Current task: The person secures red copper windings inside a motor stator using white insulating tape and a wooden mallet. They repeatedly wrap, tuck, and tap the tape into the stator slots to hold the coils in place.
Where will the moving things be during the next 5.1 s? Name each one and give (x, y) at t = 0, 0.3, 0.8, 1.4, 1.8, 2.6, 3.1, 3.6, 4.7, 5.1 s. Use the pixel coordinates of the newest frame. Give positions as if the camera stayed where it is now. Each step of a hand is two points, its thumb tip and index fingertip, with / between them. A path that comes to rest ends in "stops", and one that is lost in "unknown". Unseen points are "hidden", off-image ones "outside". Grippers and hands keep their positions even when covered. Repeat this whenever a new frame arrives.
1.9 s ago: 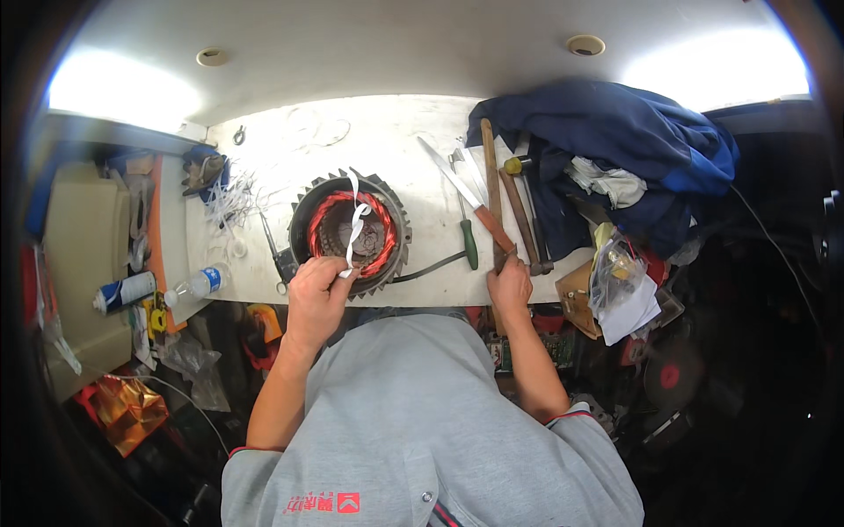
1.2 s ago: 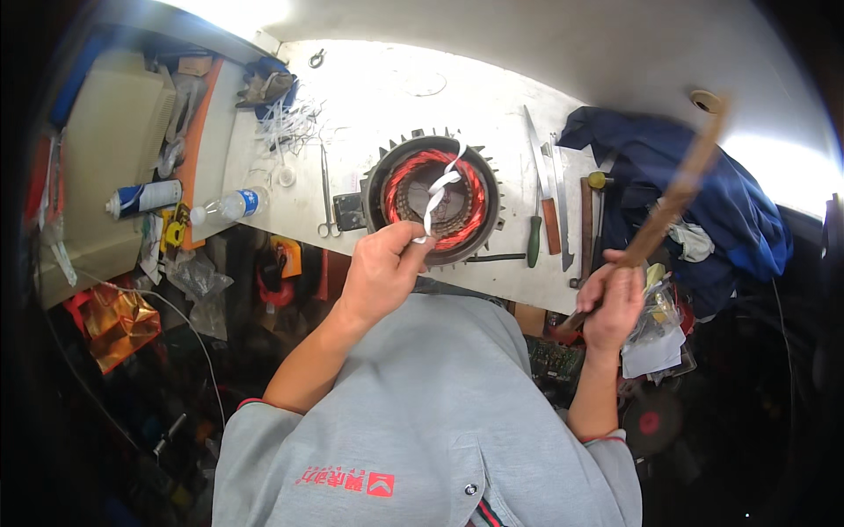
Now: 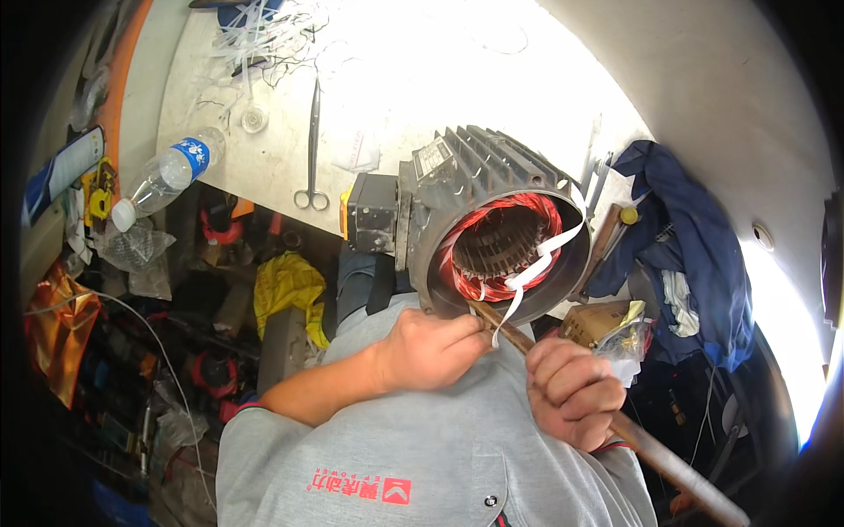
flat wooden stick: (600, 408) (596, 420) (576, 419) (560, 419) (564, 413) (576, 218) (576, 230) stops
white insulating tape: (530, 273) (527, 272) (530, 264) (527, 259) (522, 248) (476, 223) (497, 236) (570, 366) (638, 459) (634, 449)
left hand: (480, 346)/(479, 339) (485, 356)/(480, 344) (493, 355)/(489, 346) (478, 341)/(483, 335) (478, 327)/(477, 322) (454, 276)/(446, 268) (465, 298)/(463, 286) (419, 240)/(427, 231) (729, 6)/(752, 75) unknown
right hand: (605, 432)/(569, 411) (607, 459)/(572, 431) (570, 451)/(552, 429) (537, 433)/(535, 421) (549, 412)/(539, 411) (571, 263)/(577, 256) (471, 293)/(478, 292) (609, 368)/(586, 372) (629, 468)/(613, 473) (623, 473)/(610, 475)

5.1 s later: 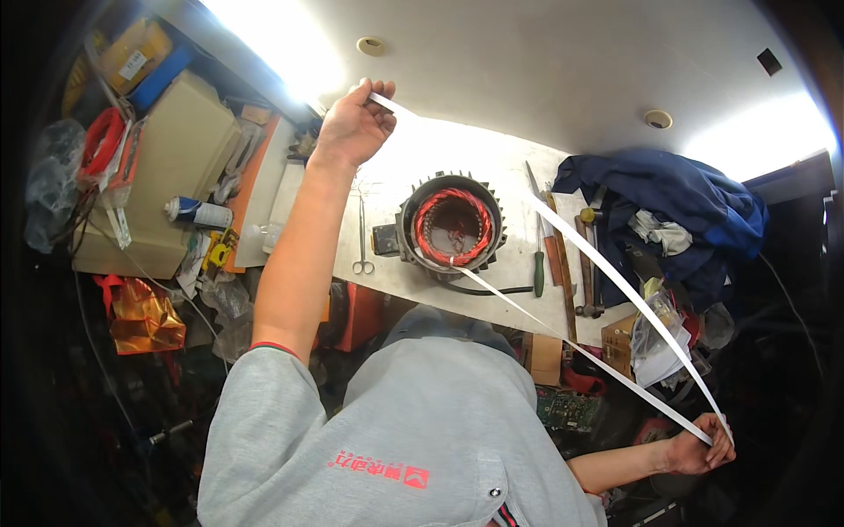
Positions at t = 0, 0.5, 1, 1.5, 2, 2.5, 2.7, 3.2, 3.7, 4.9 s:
white insulating tape: (633, 300) (578, 248) (510, 290) (499, 316) (518, 271) (490, 267) (493, 257) (491, 256) (486, 258) (466, 267)
thin wire lacing needle: hidden hidden (482, 280) (472, 298) (508, 288) hidden hidden hidden (478, 259) hidden
left hand: (368, 80)/(378, 84) (411, 201)/(432, 207) (481, 301)/(509, 298) (477, 306)/(484, 309) (470, 297)/(470, 281) (463, 301)/(463, 282) (464, 304)/(464, 286) (467, 302)/(467, 286) (466, 302)/(465, 286) (443, 244)/(454, 234)
right hand: (735, 448)/(719, 459) (684, 370)/(681, 374) (481, 321)/(482, 306) (510, 321)/(515, 304) (529, 276)/(535, 267) (515, 240)/(520, 248) (502, 245)/(510, 255) (496, 255)/(499, 251) (491, 254)/(495, 258) (487, 276)/(488, 272)

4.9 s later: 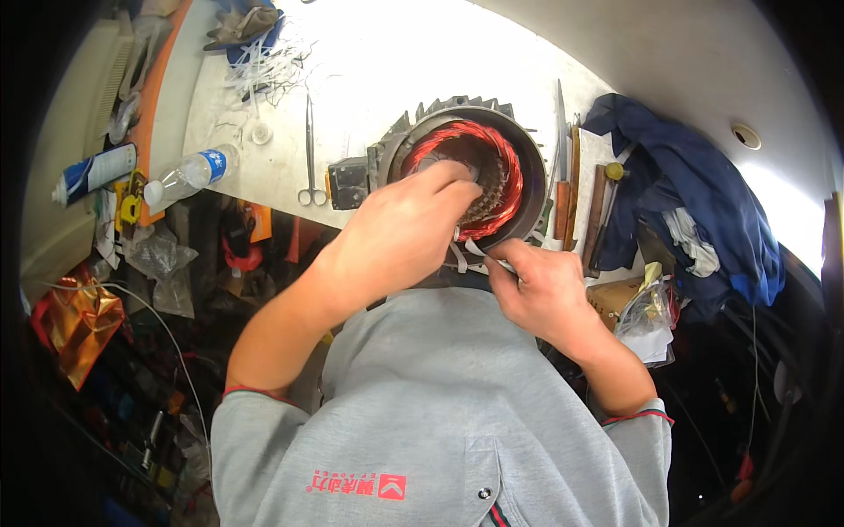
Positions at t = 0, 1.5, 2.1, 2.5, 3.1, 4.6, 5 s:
white insulating tape: (475, 249) hidden (751, 451) (683, 513) (606, 425) (469, 238) (501, 267)
thin wire lacing needle: hidden (733, 399) (718, 398) outside (478, 9) (474, 91) (475, 111)
left hand: (443, 210)/(462, 195) (747, 416)/(780, 350) (748, 406)/(765, 358) unknown

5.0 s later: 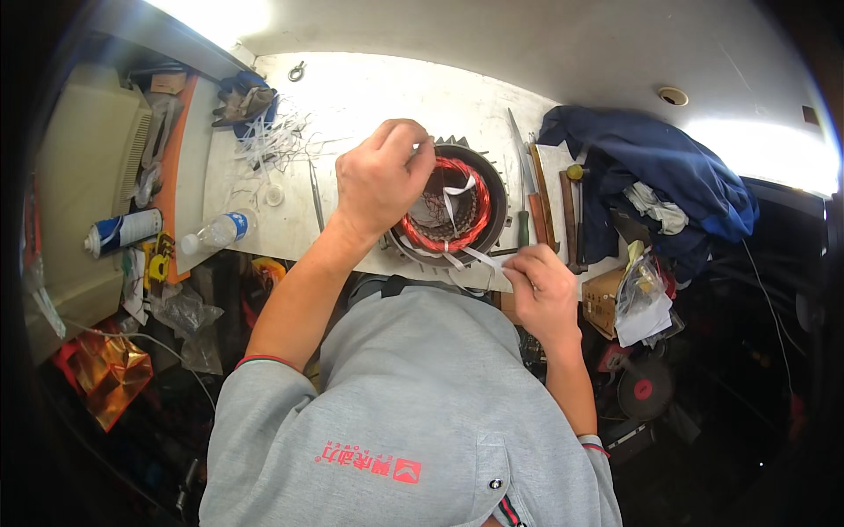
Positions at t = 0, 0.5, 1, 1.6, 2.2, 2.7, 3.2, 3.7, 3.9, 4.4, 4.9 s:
white insulating tape: (485, 261) (515, 287) (510, 288) (516, 278) (509, 283) (510, 281) (512, 286) (543, 292) (559, 290) (555, 276) (506, 293)
left hand: (425, 144)/(421, 141) (445, 199)/(438, 197) (451, 206)/(450, 200) (443, 214)/(448, 205) (444, 222)/(449, 209) (444, 217)/(449, 206) (448, 220)/(455, 208) (451, 221)/(455, 214) (488, 259)/(487, 244) (498, 297)/(511, 285) (472, 306)/(483, 285)
right hand: (512, 271)/(510, 266) (560, 321)/(566, 316) (553, 325)/(563, 321) (568, 311)/(575, 308) (550, 322)/(561, 318) (551, 309)/(560, 307) (555, 314)/(565, 311) (619, 345)/(621, 344) (644, 336)/(639, 336) (619, 291)/(638, 268) (501, 296)/(500, 291)

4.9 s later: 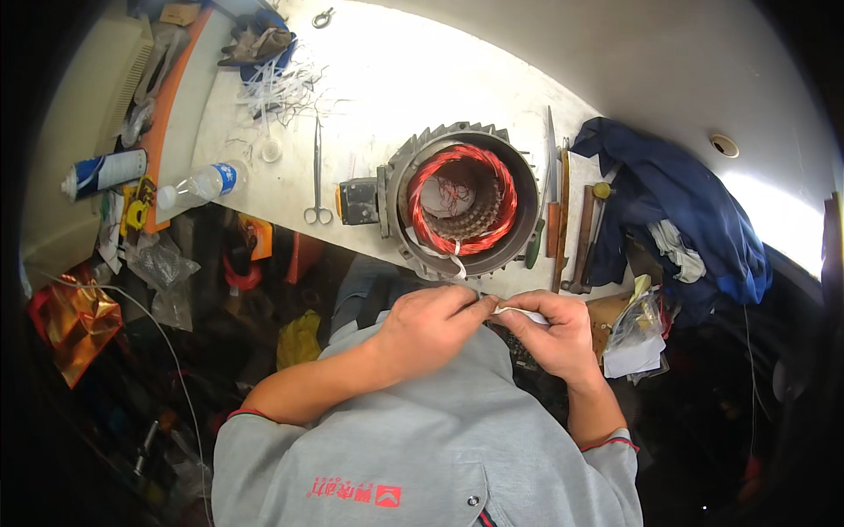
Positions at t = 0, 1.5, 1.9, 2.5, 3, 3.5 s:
white insulating tape: (512, 312) (499, 255) (464, 263) (482, 261) (515, 279) (716, 411)
left hand: (471, 318)/(489, 300) (417, 285)/(420, 270) (435, 231)/(441, 210) (441, 224)/(450, 215) (468, 190)/(464, 185) unknown
right hand: (506, 314)/(505, 308) (524, 243)/(526, 242) (511, 236)/(519, 255) (503, 260)/(505, 263) (525, 301)/(511, 262) unknown

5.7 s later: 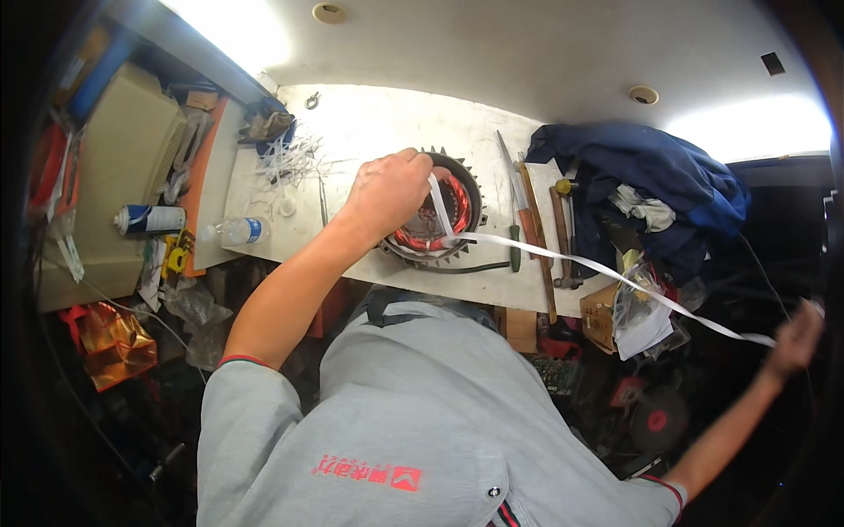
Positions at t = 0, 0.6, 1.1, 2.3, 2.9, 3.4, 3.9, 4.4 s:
white insulating tape: (587, 263) (440, 216) (525, 241) (447, 225) (447, 250) (450, 253) (450, 242) (447, 257)
left hand: (433, 180)/(418, 181) (440, 181)/(435, 189) (414, 222)/(421, 219) (430, 220)/(427, 219) (445, 266)/(449, 255) (435, 257)/(437, 237) (425, 237)/(424, 236) (444, 271)/(442, 266)
right hand: (773, 281)/(773, 276) (461, 258)/(458, 246) (585, 245)/(586, 243) (456, 209)/(445, 204) (467, 235)/(466, 245) (454, 248)/(457, 263) (541, 229)/(540, 234) (564, 225)/(571, 222)

